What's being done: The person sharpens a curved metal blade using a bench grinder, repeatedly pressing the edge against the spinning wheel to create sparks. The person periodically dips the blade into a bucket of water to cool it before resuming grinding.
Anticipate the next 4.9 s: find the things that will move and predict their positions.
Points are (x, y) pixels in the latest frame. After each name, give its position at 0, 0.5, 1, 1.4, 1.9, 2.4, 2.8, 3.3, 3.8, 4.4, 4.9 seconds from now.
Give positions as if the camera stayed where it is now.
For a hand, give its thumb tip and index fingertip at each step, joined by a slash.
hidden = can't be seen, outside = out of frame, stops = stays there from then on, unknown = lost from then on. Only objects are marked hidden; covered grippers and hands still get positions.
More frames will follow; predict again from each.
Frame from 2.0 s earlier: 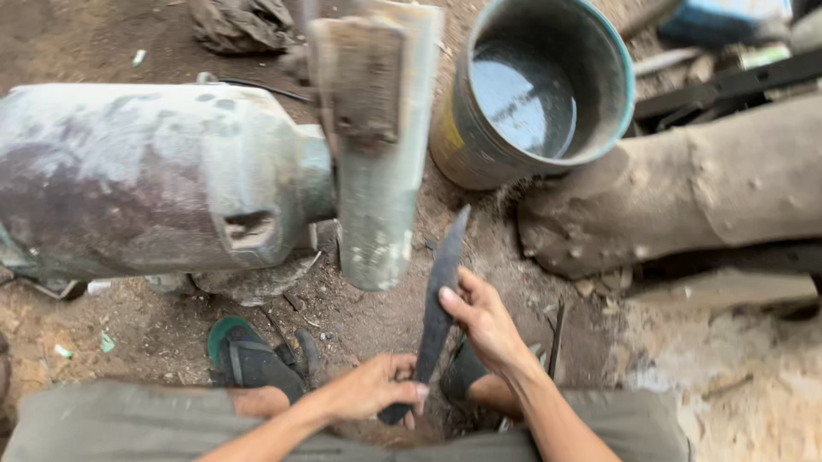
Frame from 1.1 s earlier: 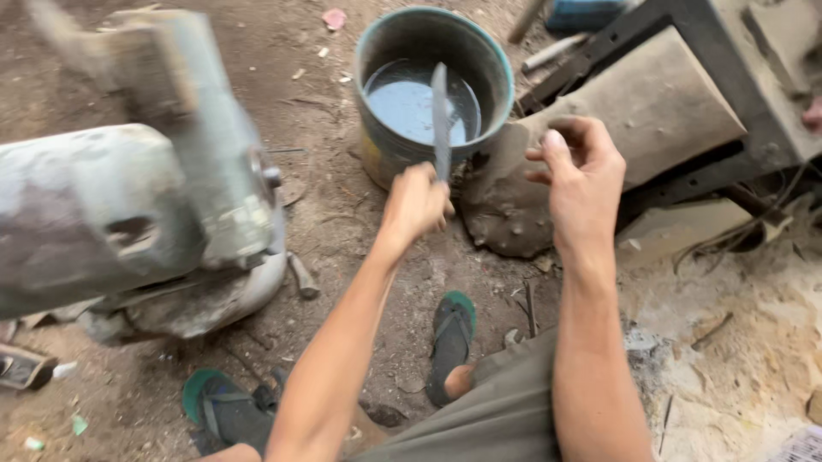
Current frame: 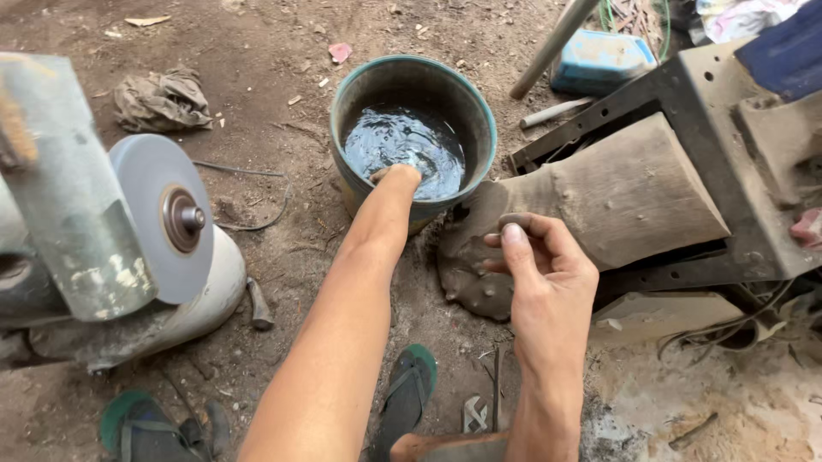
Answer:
curved metal knife blade: (379, 175) (384, 210) (398, 296) (285, 339) (262, 325) (278, 289) (288, 265) (270, 262) (193, 289) (204, 284) (293, 260)
left hand: (412, 185)/(407, 180) (431, 173)/(438, 173) (321, 397)/(342, 382) (179, 382)/(210, 371) (160, 371)/(202, 365) (201, 337)/(199, 328) (200, 306)/(210, 295) (157, 322)/(169, 313) (102, 351)/(106, 335) (140, 328)/(143, 324) (210, 295)/(213, 295)
right hand: (511, 222)/(503, 215) (446, 253)/(473, 192) (425, 284)/(419, 283) (361, 296)/(347, 302) (320, 276)/(324, 276) (337, 259)/(338, 254) (347, 236)/(347, 233) (306, 233)/(310, 229) (264, 241)/(264, 226) (288, 237)/(292, 231) (347, 232)/(350, 228)

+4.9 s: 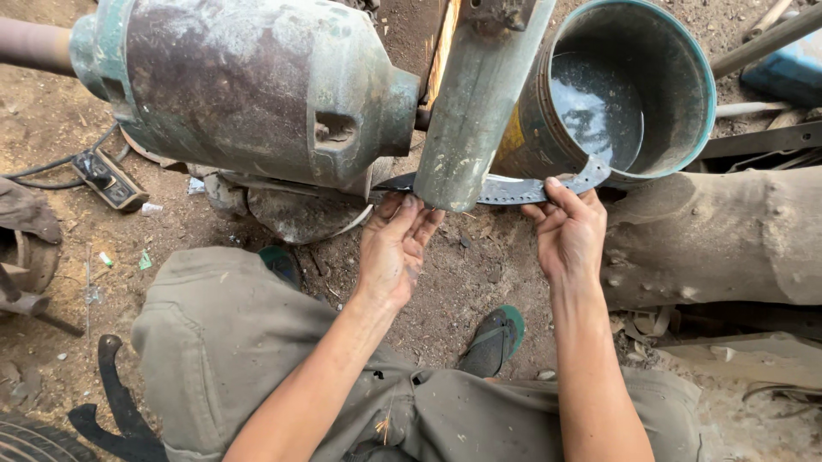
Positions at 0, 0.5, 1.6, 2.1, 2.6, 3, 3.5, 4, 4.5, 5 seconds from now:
curved metal knife blade: (498, 190) (531, 192) (526, 197) (515, 194) (419, 183) (403, 190) (414, 184) (506, 191) (524, 196) (507, 196)
left hand: (412, 199)/(415, 200) (450, 201)/(455, 195) (453, 207)/(459, 196) (441, 208)/(441, 200) (375, 206)/(384, 199) (326, 217)/(331, 203) (363, 205)/(371, 198) (426, 206)/(426, 200) (454, 212)/(457, 209) (431, 202)/(432, 199)
right hand: (558, 177)/(560, 174) (591, 192)/(596, 187) (587, 198)/(592, 195) (575, 191)/(580, 189) (520, 175)/(522, 171) (482, 169)/(478, 154) (508, 170)/(511, 164) (566, 183)/(572, 179) (586, 195)/(591, 191) (566, 191)/(572, 189)

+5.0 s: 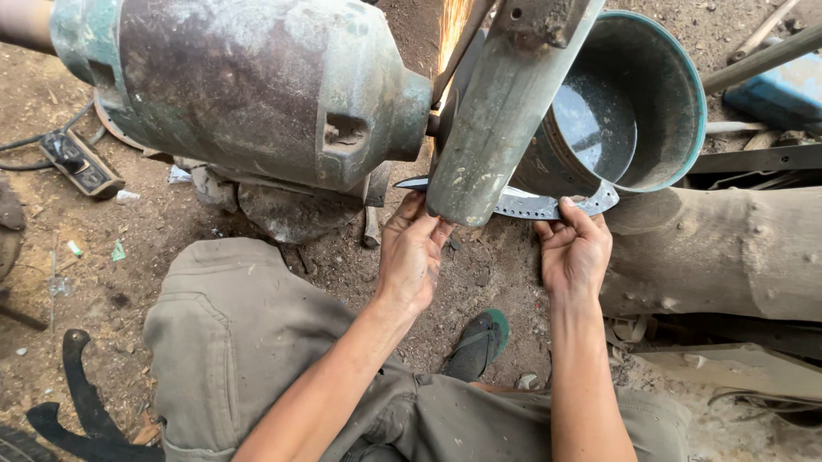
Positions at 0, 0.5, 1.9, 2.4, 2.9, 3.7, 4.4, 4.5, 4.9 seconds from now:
curved metal knife blade: (514, 203) (511, 202) (406, 195) (393, 195) (387, 193) (397, 191) (495, 190) (499, 192) (509, 197)
left hand: (437, 205)/(439, 202) (435, 212)/(433, 208) (323, 221)/(326, 208) (307, 219)/(310, 210) (304, 218)/(302, 213) (318, 215)/(315, 205) (397, 210)/(398, 201) (407, 209)/(407, 200) (434, 212)/(431, 200)
right hand: (572, 201)/(577, 199) (571, 201)/(574, 199) (487, 172)/(482, 154) (474, 177)/(463, 161) (468, 173)/(459, 167) (477, 175)/(469, 166) (540, 180)/(543, 180) (548, 181)/(552, 183) (567, 195)/(572, 196)

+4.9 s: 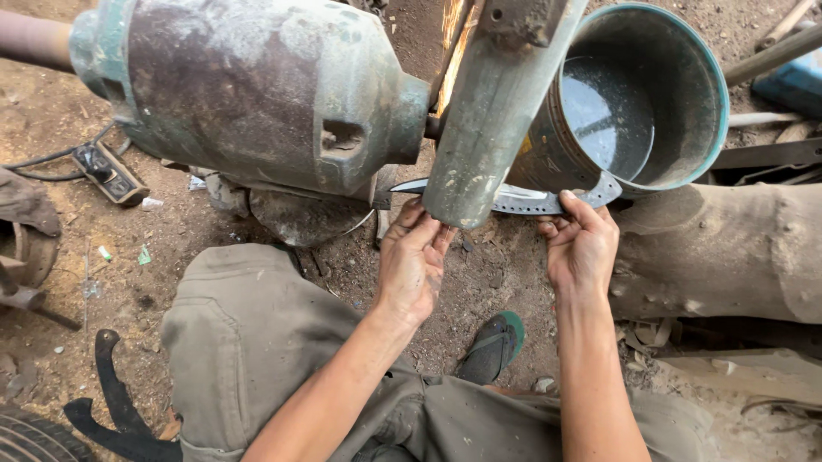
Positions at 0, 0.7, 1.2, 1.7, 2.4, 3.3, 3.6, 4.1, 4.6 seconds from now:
curved metal knife blade: (511, 199) (532, 206) (506, 201) (401, 198) (501, 199) (540, 214) (530, 211) (415, 199) (414, 198)
left hand: (435, 216)/(432, 204) (461, 217)/(463, 208) (393, 221)/(398, 212) (326, 227)/(324, 214) (407, 214)/(409, 208) (475, 220)/(479, 213) (459, 222)/(462, 214) (378, 225)/(378, 215) (357, 227)/(360, 215)
right hand: (571, 196)/(577, 196) (592, 205)/(598, 204) (538, 189)/(543, 190) (485, 184)/(477, 169) (549, 190)/(554, 190) (601, 219)/(605, 217) (593, 212)/(599, 210) (527, 190)/(530, 188) (510, 185)/(508, 178)

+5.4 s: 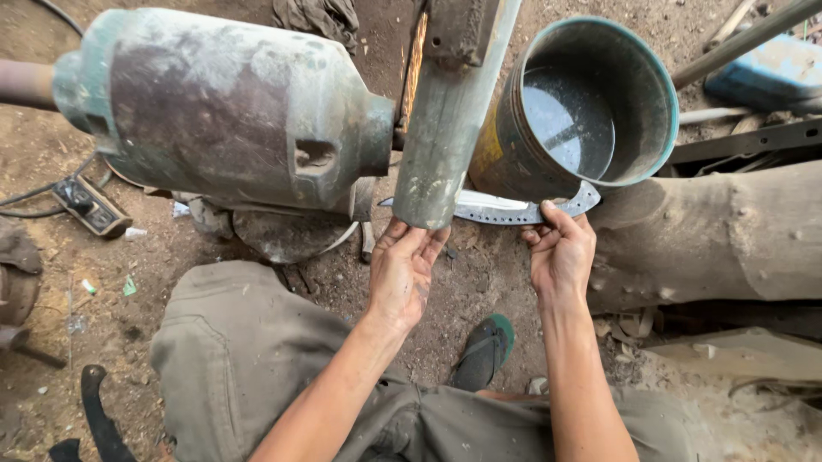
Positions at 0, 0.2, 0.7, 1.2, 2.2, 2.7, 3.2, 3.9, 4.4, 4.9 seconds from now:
curved metal knife blade: (496, 209) (475, 212) (481, 219) (508, 220) (392, 216) (476, 210) (510, 218) (501, 215) (396, 215) (376, 212)
left hand: (421, 228)/(422, 217) (389, 227)/(391, 222) (403, 232)/(404, 228) (438, 228)/(442, 217) (322, 247)/(321, 231) (390, 227)/(392, 220) (441, 224)/(444, 213) (437, 227)/(437, 221) (357, 244)/(359, 233) (307, 249)/(305, 237)
right hand: (550, 206)/(553, 204) (525, 202)/(526, 200) (536, 210)/(540, 209) (566, 219)/(571, 215) (465, 197)/(461, 186) (524, 198)/(527, 197) (568, 216)/(574, 214) (560, 214)/(566, 213) (493, 200)/(494, 197) (458, 194)/(449, 177)

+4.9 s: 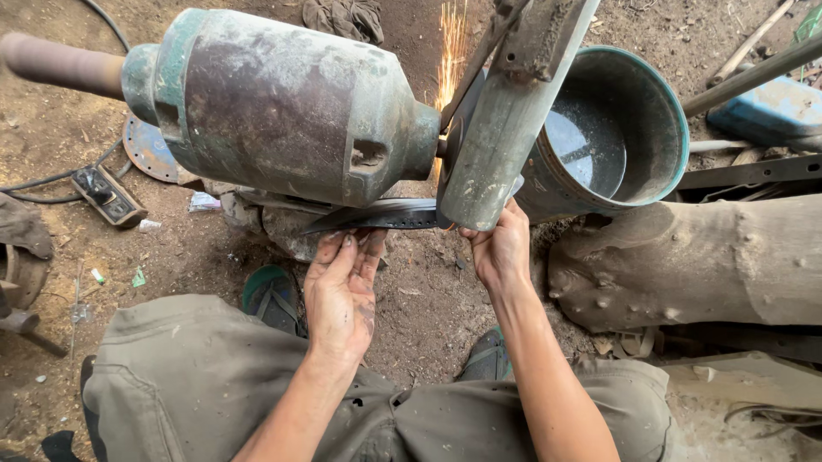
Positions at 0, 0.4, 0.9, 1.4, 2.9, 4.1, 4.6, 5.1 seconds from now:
curved metal knife blade: (414, 213) (428, 212) (507, 214) (535, 218) (597, 205) (531, 223) (486, 309) (445, 346)
teal bucket with yellow label: (604, 133) (604, 133) (604, 133) (604, 133) (604, 133) (589, 186) (521, 302) (465, 392)
left hand: (348, 244)/(348, 232) (372, 237)/(373, 225) (427, 226)/(429, 221) (471, 228)/(474, 217) (425, 280)/(438, 270) (545, 239)/(536, 230) (480, 351)/(476, 340) (405, 434)/(409, 423)
right hand: (490, 201)/(482, 185) (502, 196)/(503, 189) (554, 205)/(555, 203) (587, 221)/(592, 217) (641, 199)/(654, 192) (537, 237)/(525, 218) (483, 321)/(480, 301) (440, 358)/(446, 347)

